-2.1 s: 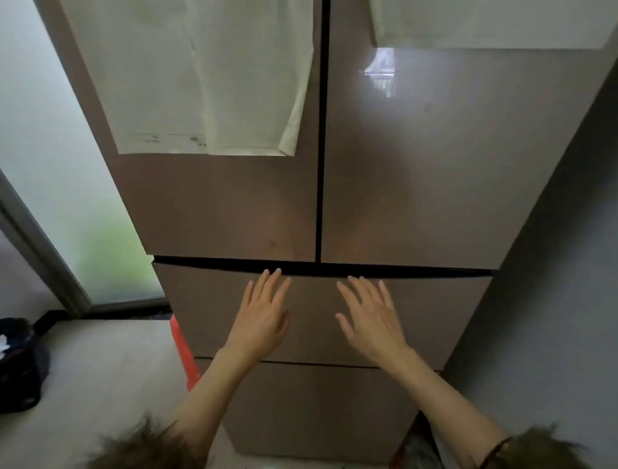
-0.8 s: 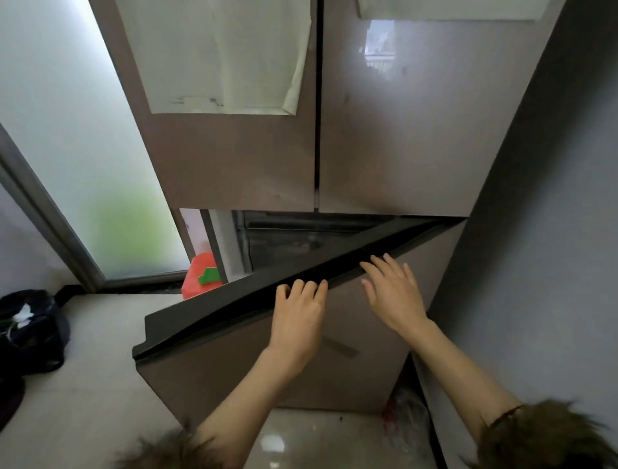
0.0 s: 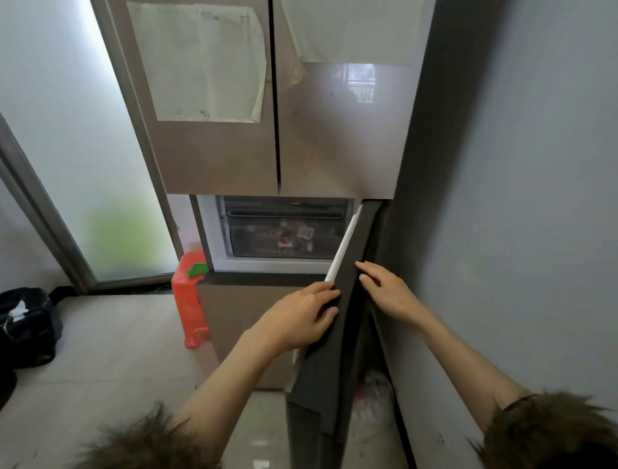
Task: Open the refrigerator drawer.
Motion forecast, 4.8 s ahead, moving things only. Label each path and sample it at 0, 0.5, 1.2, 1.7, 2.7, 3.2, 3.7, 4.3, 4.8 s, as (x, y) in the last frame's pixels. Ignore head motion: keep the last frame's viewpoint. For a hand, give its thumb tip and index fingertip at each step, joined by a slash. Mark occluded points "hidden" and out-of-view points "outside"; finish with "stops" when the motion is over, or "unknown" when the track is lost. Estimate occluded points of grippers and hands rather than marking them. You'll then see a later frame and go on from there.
brown refrigerator compartment door: (335, 329) (430, 357) (463, 323) stops
left hand: (337, 307)/(341, 287) (382, 333)/(395, 310) (266, 269)/(266, 256) (243, 227)/(254, 233) (242, 227)/(258, 222) (245, 225)/(257, 221) (242, 226)/(254, 220) (240, 231)/(253, 233) (235, 239)/(248, 243)
right hand: (359, 274)/(354, 260) (417, 296)/(425, 276) (306, 260)/(315, 246) (312, 226)/(304, 232) (325, 227)/(312, 224) (325, 226)/(312, 225) (326, 226)/(313, 227) (322, 231)/(313, 234) (320, 237)/(310, 237)

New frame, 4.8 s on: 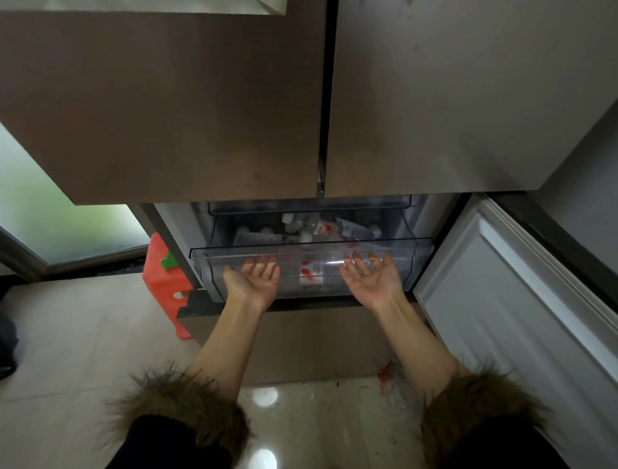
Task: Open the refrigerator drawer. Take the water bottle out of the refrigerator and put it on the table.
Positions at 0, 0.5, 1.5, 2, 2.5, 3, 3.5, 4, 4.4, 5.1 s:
clear plastic refrigerator drawer: (312, 257) (315, 279) (318, 303) (319, 296) (319, 291) stops
water bottle with red label: (340, 229) (340, 229) (340, 229) (340, 229) (340, 229) (340, 229) (327, 259) (312, 251) (315, 250) (313, 241)
water bottle with red label: hidden (352, 284) (352, 284) (352, 284) (352, 284) (352, 284) (346, 281) (346, 281) (346, 281) (367, 261)
left hand: (234, 265)/(254, 261) (227, 301)/(251, 298) (244, 328)/(260, 327) (246, 309)/(256, 309) (258, 307)/(266, 318) (276, 254)/(270, 241) (306, 251)/(301, 249) (292, 231)/(285, 225) (300, 233)/(297, 230) (307, 227)/(297, 215)
right hand: (381, 251)/(362, 250) (389, 284)/(371, 284) (395, 322)/(385, 320) (398, 294)/(384, 304) (390, 300)/(375, 313) (353, 263)/(349, 256) (338, 288)/(339, 268) (337, 291)/(337, 273) (336, 290)/(337, 271) (358, 281)/(364, 242)

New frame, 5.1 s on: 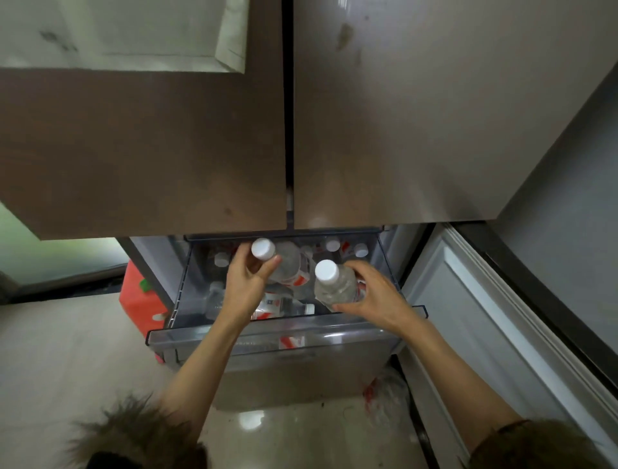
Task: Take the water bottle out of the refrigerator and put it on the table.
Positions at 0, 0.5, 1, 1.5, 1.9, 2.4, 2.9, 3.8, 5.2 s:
water bottle with red label: (288, 267) (245, 308) hidden hidden hidden hidden hidden hidden hidden
water bottle with red label: (340, 287) (346, 307) outside hidden hidden hidden hidden hidden hidden
left hand: (279, 256)/(270, 244) (203, 280)/(173, 241) unknown
right hand: (330, 309)/(336, 269) (331, 342)/(353, 268) outside unknown

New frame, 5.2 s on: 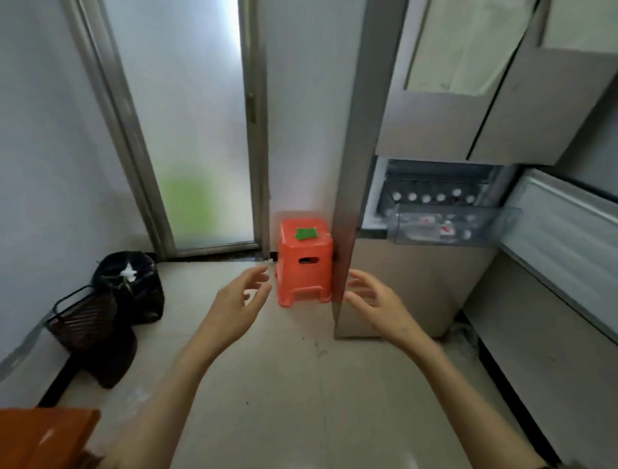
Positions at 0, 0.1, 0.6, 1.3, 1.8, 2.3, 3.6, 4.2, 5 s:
water bottle with red label: hidden hidden hidden (430, 211) (426, 220) (424, 219) (432, 194) (453, 167) (384, 235)
water bottle with red label: (444, 229) (444, 229) (444, 229) (444, 229) (444, 229) (443, 227) (458, 194) (481, 165) (392, 218)
left hand: (269, 285)/(272, 266) (317, 271)/(319, 253) (416, 213)/(416, 203) (431, 208)/(432, 205) (429, 221)/(427, 213) (430, 222)/(426, 215) (437, 202)/(428, 189) (456, 180)/(448, 158) (400, 237)/(370, 216)
right hand: (343, 294)/(344, 270) (390, 279)/(391, 260) (468, 219)/(468, 209) (460, 214)/(466, 215) (463, 218)/(461, 222) (462, 225)/(460, 231) (452, 199)/(449, 192) (470, 175)/(472, 158) (401, 204)/(387, 186)

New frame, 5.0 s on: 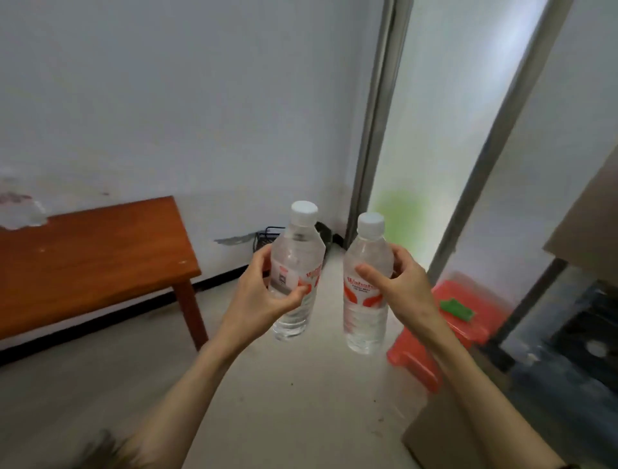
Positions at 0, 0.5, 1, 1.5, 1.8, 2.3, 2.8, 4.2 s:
water bottle with red label: (295, 273) (50, 249) (34, 219) (39, 202) (49, 193) (53, 192) (55, 191) hidden
water bottle with red label: (367, 286) (145, 240) (105, 217) (97, 206) (91, 201) (97, 202) (94, 205) hidden
left hand: (311, 289)/(287, 242) (61, 252)/(35, 226) (45, 214)/(20, 205) (47, 200)/(27, 194) (57, 192)/(40, 187) (63, 192)/(44, 187) (64, 191)/(44, 186) (168, 203)/(187, 200)
right hand: (355, 267)/(371, 244) (93, 226)/(121, 201) (65, 200)/(80, 182) (65, 187)/(79, 178) (62, 184)/(72, 175) (70, 190)/(83, 179) (70, 193)/(80, 184) (187, 219)/(211, 205)

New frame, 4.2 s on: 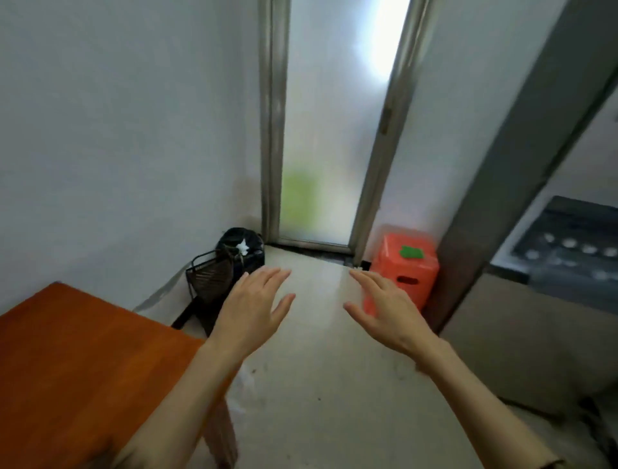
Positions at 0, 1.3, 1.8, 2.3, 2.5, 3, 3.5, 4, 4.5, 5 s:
left hand: (292, 293)/(287, 276) outside outside/(612, 256) outside/(609, 253) outside outside outside outside outside outside
right hand: (343, 301)/(348, 266) outside outside outside outside outside outside outside outside outside

